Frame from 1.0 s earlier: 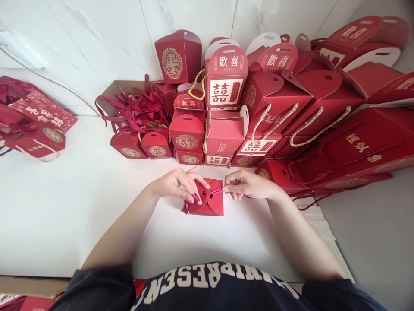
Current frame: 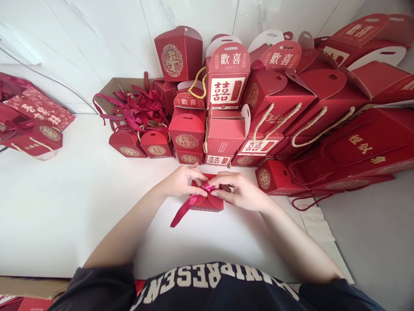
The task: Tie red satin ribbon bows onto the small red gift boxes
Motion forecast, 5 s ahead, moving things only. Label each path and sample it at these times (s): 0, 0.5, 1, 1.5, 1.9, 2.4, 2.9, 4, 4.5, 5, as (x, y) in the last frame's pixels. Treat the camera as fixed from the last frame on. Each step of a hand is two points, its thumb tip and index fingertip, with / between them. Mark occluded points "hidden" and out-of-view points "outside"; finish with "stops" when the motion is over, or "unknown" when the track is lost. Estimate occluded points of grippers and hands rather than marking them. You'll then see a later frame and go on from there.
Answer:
left hand: (209, 196)/(210, 189) (210, 191)/(207, 192) (209, 193)/(201, 187) (207, 184)/(203, 190) (207, 183)/(202, 189) (207, 183)/(199, 189) (207, 180)/(202, 188) (199, 186)/(201, 189) (203, 186)/(203, 191) (202, 185)/(197, 186)
right hand: (213, 193)/(206, 191) (211, 191)/(209, 187) (211, 187)/(210, 186) (209, 187)/(211, 189) (213, 191)/(211, 194) (209, 189)/(207, 181) (211, 188)/(209, 190) (211, 185)/(209, 185) (208, 185)/(205, 184) (209, 185)/(208, 186)

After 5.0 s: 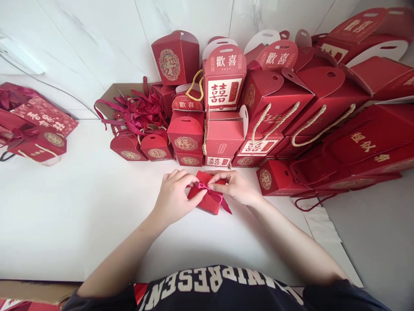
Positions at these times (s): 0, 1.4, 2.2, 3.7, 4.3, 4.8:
left hand: (203, 187)/(197, 188) (196, 188)/(196, 179) (181, 191)/(197, 189) (196, 191)/(210, 186) (188, 182)/(196, 181) (194, 187)/(207, 181)
right hand: (209, 187)/(208, 187) (214, 187)/(211, 183) (215, 186)/(214, 187) (216, 184)/(218, 190) stops

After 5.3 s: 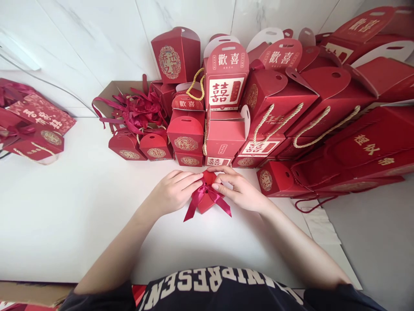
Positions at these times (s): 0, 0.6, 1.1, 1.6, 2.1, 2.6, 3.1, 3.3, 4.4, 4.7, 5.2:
small red gift box: (205, 192) (204, 191) (202, 193) (202, 193) (202, 192) (202, 191) (203, 191) (203, 191) (195, 192) stops
red satin ribbon: (206, 189) (201, 189) (200, 189) (201, 190) (199, 190) (201, 188) (202, 189) (203, 189) (194, 192) (195, 192) (191, 194)
left hand: (193, 187)/(203, 185) (196, 194)/(199, 193) (197, 200)/(199, 200) (197, 200)/(199, 201) (193, 189)/(196, 187) (192, 186)/(194, 186) (185, 186)/(196, 189) (188, 188)/(201, 185) (188, 179)/(186, 193) (190, 192)/(185, 200) (191, 180)/(186, 196)
right hand: (215, 186)/(216, 192) (203, 184)/(202, 183) (202, 182)/(201, 184) (204, 190)/(202, 191) (205, 185)/(204, 187) (209, 180)/(209, 181) (213, 181)/(212, 181) (214, 181)/(211, 183) (205, 190)/(209, 197) (207, 184)/(206, 184) (206, 197)/(204, 197)

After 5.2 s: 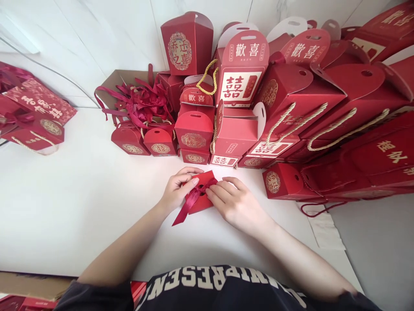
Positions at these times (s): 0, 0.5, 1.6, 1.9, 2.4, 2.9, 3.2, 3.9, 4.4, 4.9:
small red gift box: (201, 192) (202, 193) (208, 198) (205, 201) (203, 200) (201, 193) (203, 191) (210, 193) (208, 193) (206, 197)
red satin ribbon: (196, 193) (200, 190) (206, 195) (206, 199) (202, 198) (201, 193) (202, 190) (201, 193) (201, 191) (206, 193)
left hand: (197, 178)/(190, 194) (198, 184)/(188, 197) (202, 191)/(195, 198) (202, 193)/(194, 201) (199, 187)/(194, 200) (195, 179)/(189, 193) (189, 175)/(186, 189) (198, 188)/(194, 201) (191, 182)/(189, 198) (201, 200)/(195, 193)
right hand: (213, 196)/(210, 196) (219, 186)/(233, 198) (226, 199)/(232, 204) (232, 208)/(238, 211) (219, 200)/(219, 205) (222, 195)/(224, 202) (223, 193)/(226, 200) (205, 192)/(205, 192) (207, 193)/(205, 188) (225, 180)/(220, 174)

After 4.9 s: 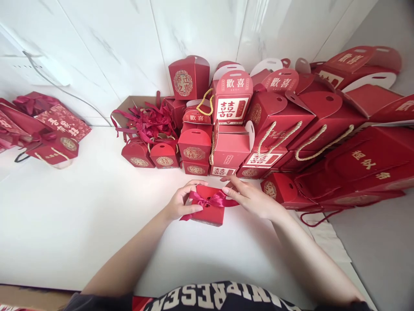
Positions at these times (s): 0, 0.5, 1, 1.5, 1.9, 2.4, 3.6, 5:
small red gift box: (208, 205) (209, 209) (210, 208) (209, 209) (209, 206) (210, 207) (214, 209) (216, 211)
red satin ribbon: (208, 201) (209, 203) (210, 201) (207, 203) (208, 204) (209, 205) (213, 205) (214, 207)
left hand: (202, 209)/(197, 202) (208, 217)/(201, 203) (207, 221)/(209, 191) (206, 198)/(195, 198) (208, 207)/(201, 198) (209, 208)/(201, 198) (193, 213)/(187, 227) (205, 208)/(198, 211)
right hand: (224, 189)/(220, 183) (231, 195)/(230, 188) (229, 204)/(228, 193) (222, 231)/(219, 220) (220, 231)/(214, 227) (220, 233)/(215, 231) (222, 194)/(230, 205) (227, 202)/(233, 211)

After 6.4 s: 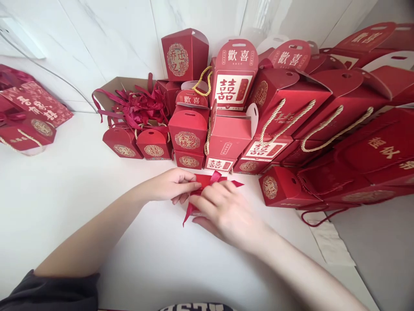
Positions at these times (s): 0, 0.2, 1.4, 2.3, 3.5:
small red gift box: (206, 194) (203, 194) (208, 202) (208, 204) (205, 205)
red satin ribbon: (210, 184) (208, 190) (208, 198) stops
left hand: (205, 185)/(191, 196) (207, 187)/(186, 193) (208, 207)/(190, 196) stops
right hand: (198, 216)/(196, 205) (209, 212)/(202, 214) (238, 212)/(250, 222) (234, 219)/(247, 227) (219, 197)/(221, 205)

